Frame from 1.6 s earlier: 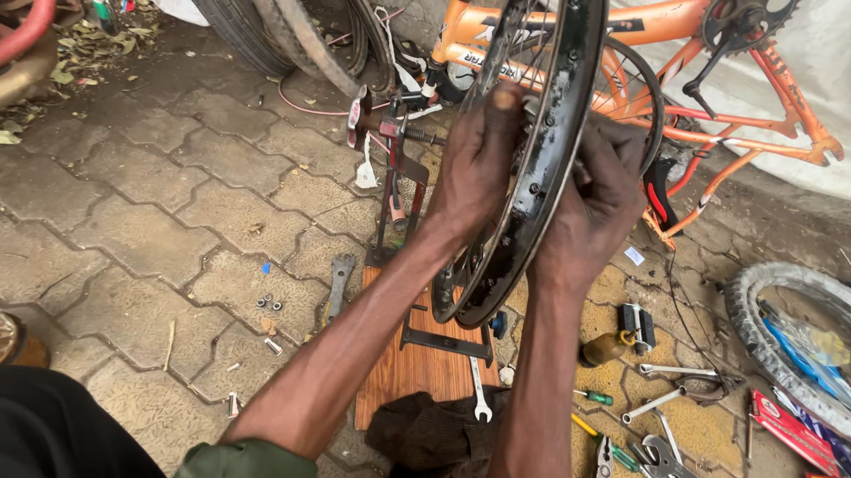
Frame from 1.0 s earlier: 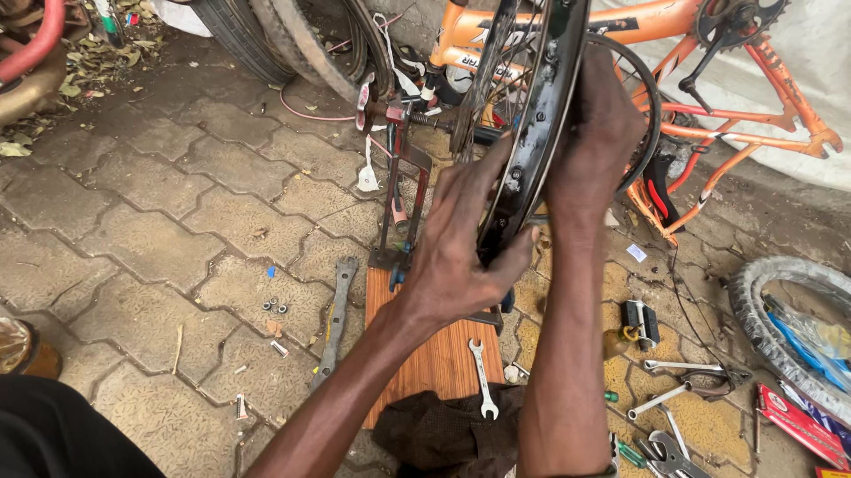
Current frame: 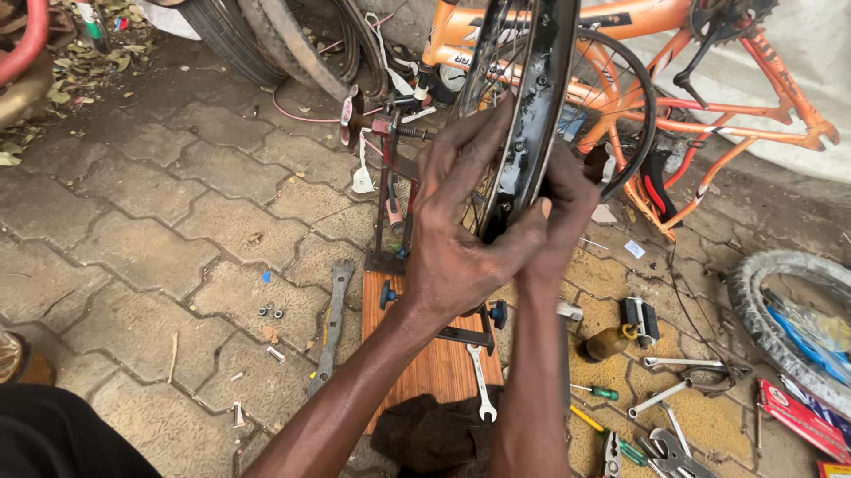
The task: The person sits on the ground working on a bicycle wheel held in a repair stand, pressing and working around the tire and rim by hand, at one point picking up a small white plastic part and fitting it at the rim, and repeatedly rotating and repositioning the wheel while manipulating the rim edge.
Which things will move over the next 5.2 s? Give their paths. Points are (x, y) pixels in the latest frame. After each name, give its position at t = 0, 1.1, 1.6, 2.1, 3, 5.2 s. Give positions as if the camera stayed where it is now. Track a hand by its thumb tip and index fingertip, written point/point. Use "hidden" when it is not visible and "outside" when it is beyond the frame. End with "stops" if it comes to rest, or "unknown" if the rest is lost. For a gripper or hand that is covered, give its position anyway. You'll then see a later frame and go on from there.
black spoked bicycle wheel: (521, 119) (521, 141) (519, 146) (512, 158) (502, 200) (488, 227)
small round silver spoke wrench: hidden (500, 150) (569, 141) (628, 134) hidden hidden
left hand: (530, 214)/(500, 120) (469, 148)/(506, 142) (492, 109)/(498, 147) (479, 227)/(472, 241) (448, 238)/(452, 237) (472, 244)/(451, 263)
right hand: (521, 173)/(515, 147) (531, 167)/(543, 144) (515, 174)/(523, 156) (605, 139)/(608, 149) (584, 119)/(591, 131) unknown

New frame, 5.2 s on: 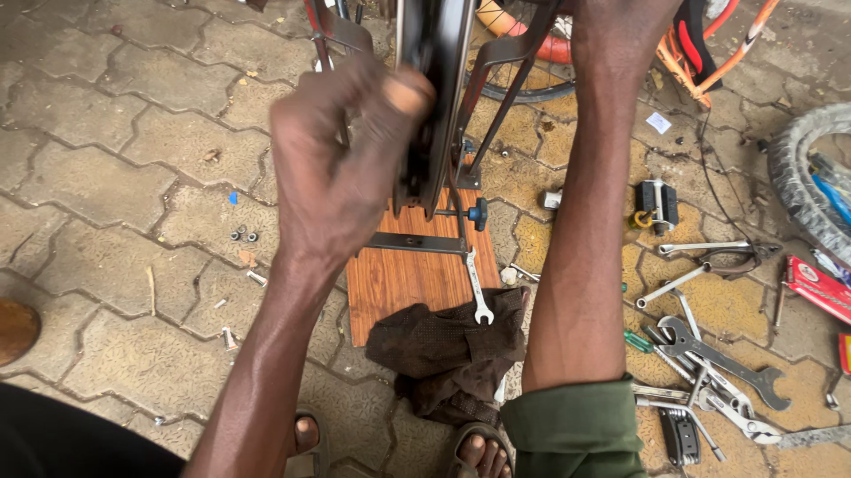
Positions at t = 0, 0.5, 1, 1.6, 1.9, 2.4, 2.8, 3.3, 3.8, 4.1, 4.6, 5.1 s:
black spoked bicycle wheel: (431, 80) (428, 85) (426, 76) (437, 24) (437, 12) outside outside outside outside outside outside outside
small round silver spoke wrench: hidden hidden hidden (489, 92) (486, 85) (450, 12) outside outside hidden hidden hidden outside
left hand: (405, 105)/(391, 141) (414, 155)/(399, 165) (406, 172)/(408, 192) (399, 151)/(394, 187) (407, 139)/(399, 160) (411, 5)/outside outside outside outside outside (488, 116)/(422, 7) (495, 70)/outside

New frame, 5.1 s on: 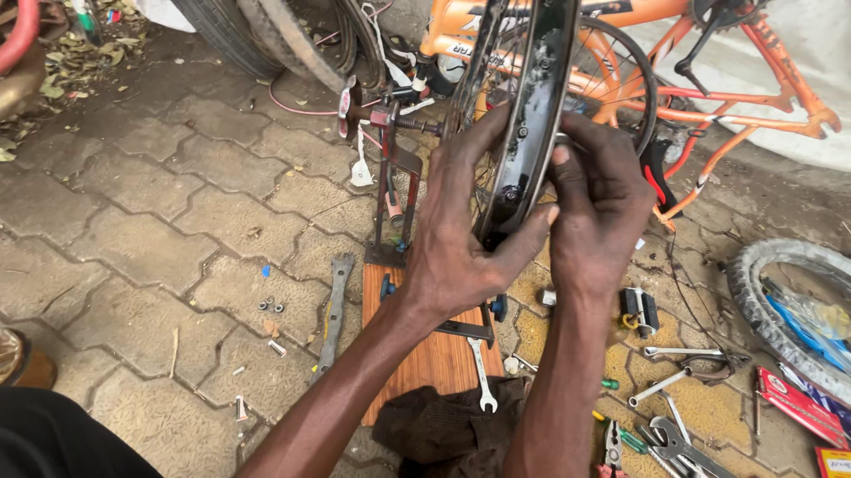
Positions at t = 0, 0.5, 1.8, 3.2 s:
black spoked bicycle wheel: (527, 119) (525, 103) (519, 143) (527, 111)
left hand: (540, 218)/(487, 121) (543, 197)/(498, 106) (492, 84)/(514, 138) (541, 210)/(474, 107)
right hand: (554, 154)/(563, 123) (515, 130)/(535, 100) (529, 132)/(531, 131) (527, 143)/(543, 115)

